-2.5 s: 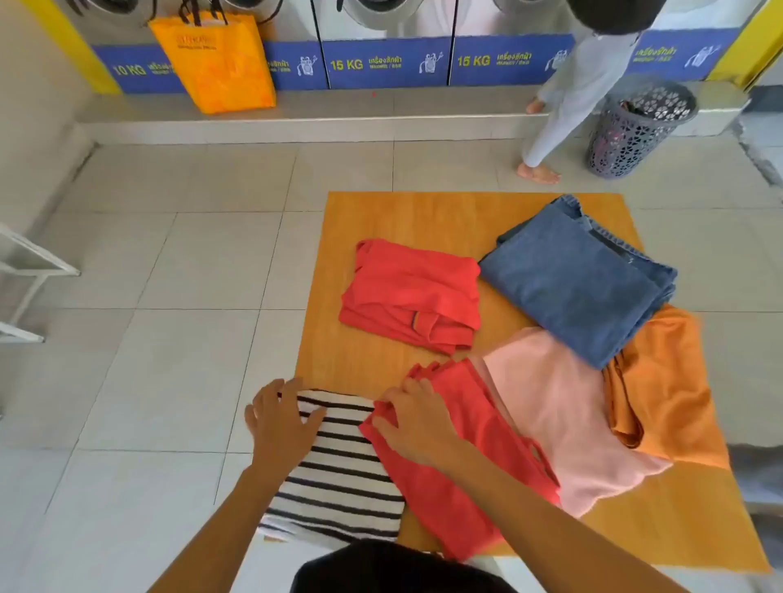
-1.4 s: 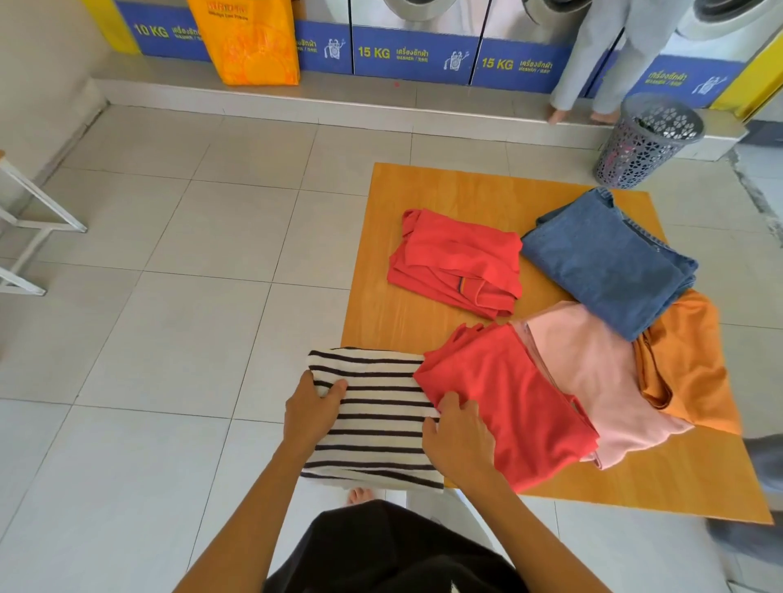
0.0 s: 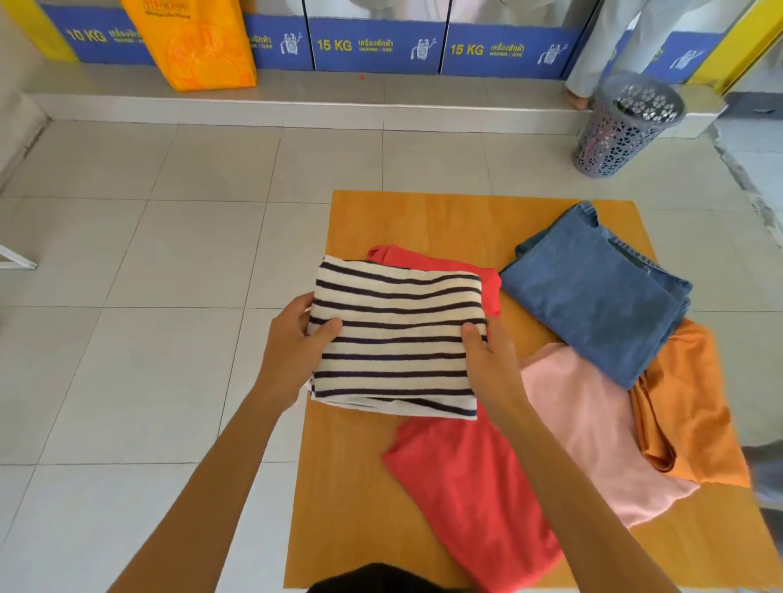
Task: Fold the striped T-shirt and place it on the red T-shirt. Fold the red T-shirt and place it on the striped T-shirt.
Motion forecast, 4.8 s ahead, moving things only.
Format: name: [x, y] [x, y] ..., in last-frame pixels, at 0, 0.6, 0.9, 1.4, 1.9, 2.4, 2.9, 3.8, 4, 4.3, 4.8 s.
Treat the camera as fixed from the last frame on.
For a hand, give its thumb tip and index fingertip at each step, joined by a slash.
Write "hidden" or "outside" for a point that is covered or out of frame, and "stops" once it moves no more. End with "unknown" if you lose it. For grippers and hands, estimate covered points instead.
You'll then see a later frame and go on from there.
black and white striped T-shirt: [396, 339] [396, 216] stops
red T-shirt with collar trim: [440, 264] [440, 264] [440, 264] [438, 295] [394, 293] stops
plain red T-shirt: [475, 495] [475, 495] [475, 495] [475, 495] [475, 495] [475, 495] [483, 477] [413, 476] [412, 473] [411, 477] [395, 395]
left hand: [339, 319]/[329, 294] [354, 204]/[340, 193] [345, 227]/[330, 231] [415, 280]/[402, 285] [356, 283]/[339, 279] [346, 340]/[333, 321] [443, 442]/[424, 409] [364, 447]/[352, 424] [363, 432]/[359, 416] [382, 419]/[355, 409] [350, 346]/[336, 344]
right hand: [467, 325]/[465, 315] [446, 198]/[451, 196] [459, 239]/[463, 232] [466, 309]/[475, 313] [442, 293]/[442, 295] [483, 349]/[483, 338] [531, 507]/[527, 491] [460, 487]/[477, 495] [462, 480]/[476, 488] [466, 465]/[477, 464] [462, 352]/[462, 354]

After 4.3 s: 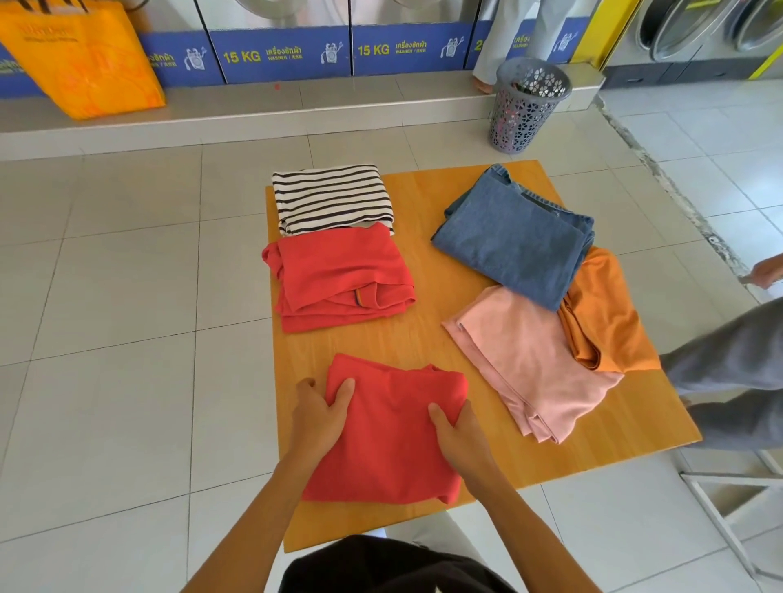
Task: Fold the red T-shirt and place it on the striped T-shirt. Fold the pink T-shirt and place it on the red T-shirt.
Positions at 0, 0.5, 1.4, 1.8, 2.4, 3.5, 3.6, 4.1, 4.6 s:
plain red T-shirt: [388, 430] [358, 362] [357, 354] stops
pink T-shirt: [530, 361] [530, 361] [530, 361] [530, 361] [530, 361] [487, 424] [474, 434] [390, 466] [351, 448]
left hand: [350, 378]/[323, 380] [306, 318]/[294, 324] [296, 376]/[267, 366] [351, 380]/[341, 361] [461, 347]/[464, 340] [486, 408]/[475, 417] [483, 417]/[462, 427] [388, 482]/[362, 473] [330, 480]/[297, 480]
right hand: [433, 401]/[443, 401] [411, 304]/[413, 309] [413, 363]/[427, 355] [422, 384]/[422, 376] [543, 377]/[537, 371] [566, 402]/[569, 397] [547, 417]/[557, 397] [473, 452]/[474, 422] [432, 454]/[435, 420]

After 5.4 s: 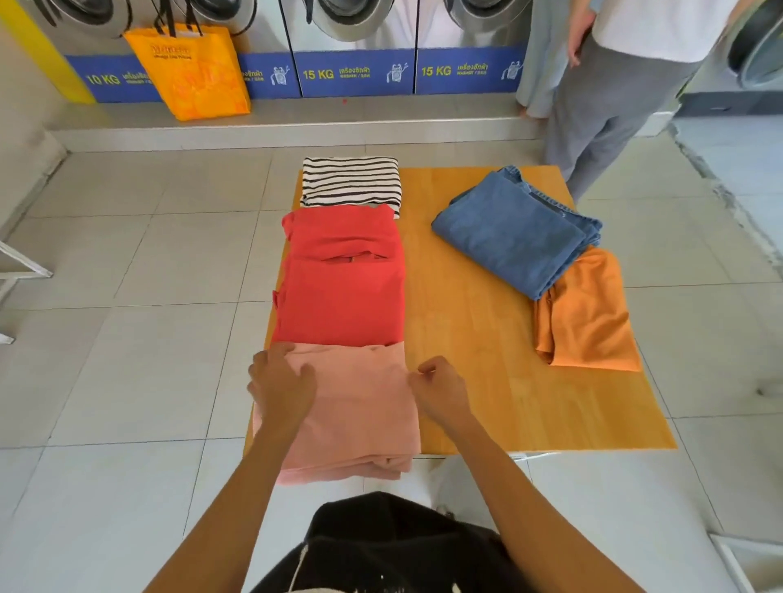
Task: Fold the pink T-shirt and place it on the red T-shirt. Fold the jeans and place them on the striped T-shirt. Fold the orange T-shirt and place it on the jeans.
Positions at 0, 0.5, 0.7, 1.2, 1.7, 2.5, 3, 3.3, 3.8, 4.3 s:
pink T-shirt: [346, 410] [332, 422] stops
blue jeans: [515, 230] [515, 230] [515, 230] [519, 230] [516, 231] [474, 213] [454, 192] stops
orange T-shirt: [586, 312] [586, 312] [586, 312] [586, 312] [586, 312] [586, 312] [586, 312] [586, 312] [580, 302] [542, 308]
left hand: [305, 370]/[294, 347] [401, 297]/[408, 287] [436, 268]/[443, 261] [479, 198]/[458, 190] [484, 204]/[460, 216] [442, 202]/[429, 203] [410, 193]/[401, 196] [440, 210]/[420, 193] [584, 253]/[569, 239] [518, 280]/[491, 275]
right hand: [415, 376]/[418, 372] [474, 290]/[471, 289] [529, 264]/[525, 264] [569, 241]/[567, 252] [556, 239]/[559, 254] [510, 200]/[509, 201] [494, 187]/[497, 195] [521, 207]/[518, 207] [613, 298]/[603, 303] [579, 309]/[593, 330]

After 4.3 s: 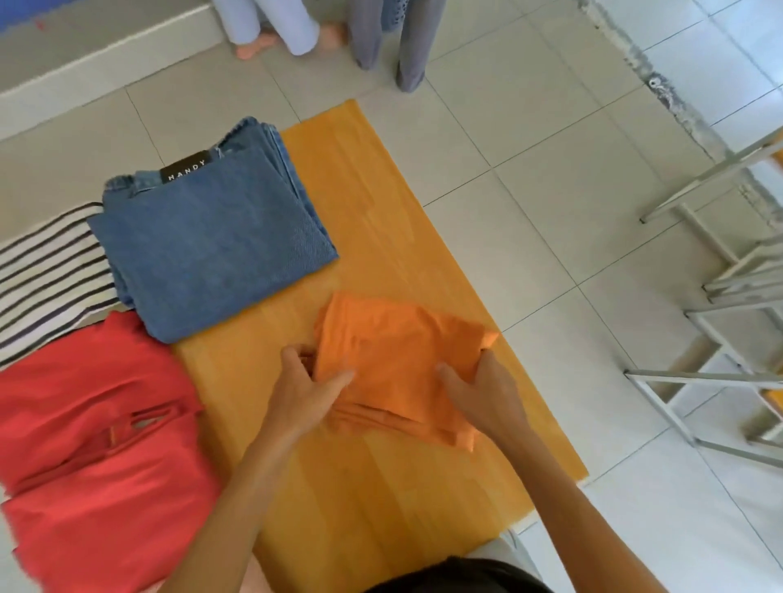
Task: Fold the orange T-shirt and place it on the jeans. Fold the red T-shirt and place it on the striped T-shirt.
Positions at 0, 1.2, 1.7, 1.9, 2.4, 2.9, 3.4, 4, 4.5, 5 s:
red T-shirt with collar trim: [92, 397] [92, 397] [92, 397] [92, 397] [92, 397] [92, 397] [92, 397] [41, 415] outside outside
orange T-shirt: [400, 367] [278, 352] [273, 358] stops
left hand: [350, 365]/[318, 355] [227, 392]/[207, 388] [216, 501]/[183, 475] [180, 574]/[158, 542] outside outside outside [33, 423]/[13, 396] outside outside
right hand: [441, 361]/[467, 372] [325, 311]/[336, 303] [302, 368]/[314, 333] [232, 462]/[237, 428] outside [51, 554]/[63, 510] [99, 446]/[106, 426] [80, 379]/[129, 326] [18, 348]/[89, 298] [84, 250]/[81, 209]

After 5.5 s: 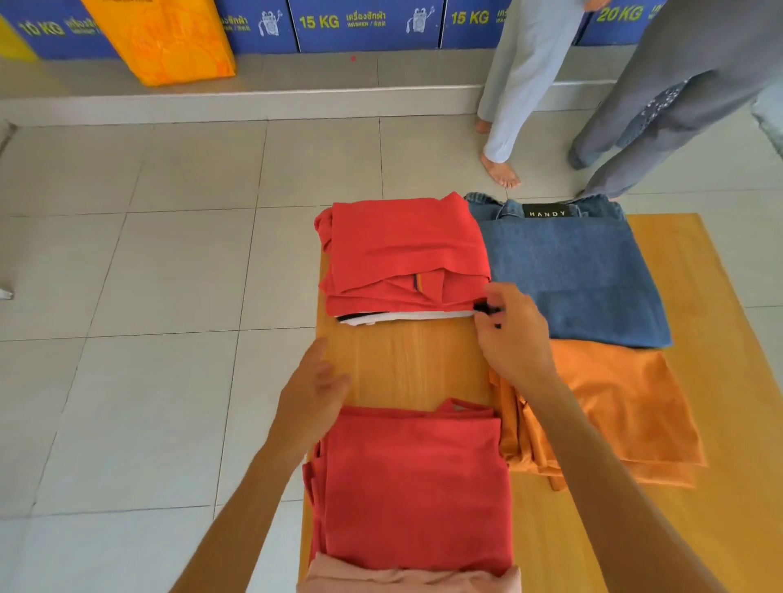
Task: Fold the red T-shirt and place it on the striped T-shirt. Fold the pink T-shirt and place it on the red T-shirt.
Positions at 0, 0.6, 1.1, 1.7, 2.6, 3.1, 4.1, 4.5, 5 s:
plain red T-shirt: [410, 487] [410, 485] [405, 457] [402, 212] [401, 240] [387, 290] stops
pink T-shirt: [407, 581] [407, 581] [407, 581] [407, 581] [407, 581] [407, 581] outside outside [418, 567]
left hand: [347, 375]/[329, 331] [383, 485]/[320, 454] [374, 451]/[337, 414] [365, 197]/[336, 168] [358, 229]/[327, 218] [357, 453]/[343, 423] [338, 566]/[326, 572] [399, 591]/[346, 538] [373, 567]/[338, 543]
right hand: [484, 321]/[482, 291] [470, 504]/[493, 450] [467, 456]/[467, 407] [457, 206]/[454, 158] [460, 236]/[461, 205] [489, 422]/[487, 393] [502, 573]/[514, 579] outside/[512, 522] [483, 548]/[495, 494]

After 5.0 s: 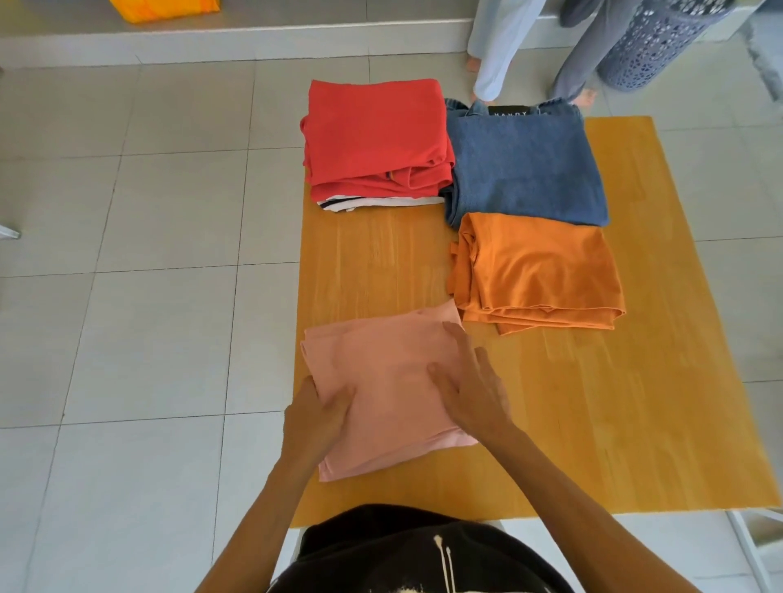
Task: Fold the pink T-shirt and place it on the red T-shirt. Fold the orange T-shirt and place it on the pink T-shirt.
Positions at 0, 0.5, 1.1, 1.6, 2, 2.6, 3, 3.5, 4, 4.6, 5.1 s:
pink T-shirt: [388, 389] [383, 355] [359, 83] [371, 118] [367, 115] [378, 114] stops
orange T-shirt: [538, 271] [538, 271] [538, 271] [538, 271] [538, 271] [538, 271] [533, 271] [470, 298] [421, 317] [420, 322] [423, 330]
left hand: [350, 379]/[324, 373] [328, 329]/[326, 331] [301, 60]/[304, 71] [317, 102]/[315, 116] [316, 122]/[298, 125] [426, 247]/[421, 236] [510, 251]/[478, 265] [417, 299]/[395, 279] [374, 344]/[355, 370] [363, 356]/[360, 365] [354, 366]/[349, 372]
right hand: [436, 364]/[448, 327] [441, 331]/[442, 301] [418, 57]/[422, 33] [413, 88]/[415, 77] [432, 120]/[427, 105] [523, 233]/[515, 222] [571, 279]/[621, 267] [555, 315]/[558, 319] [495, 330]/[504, 331] [502, 340]/[503, 348] [517, 360]/[513, 354]

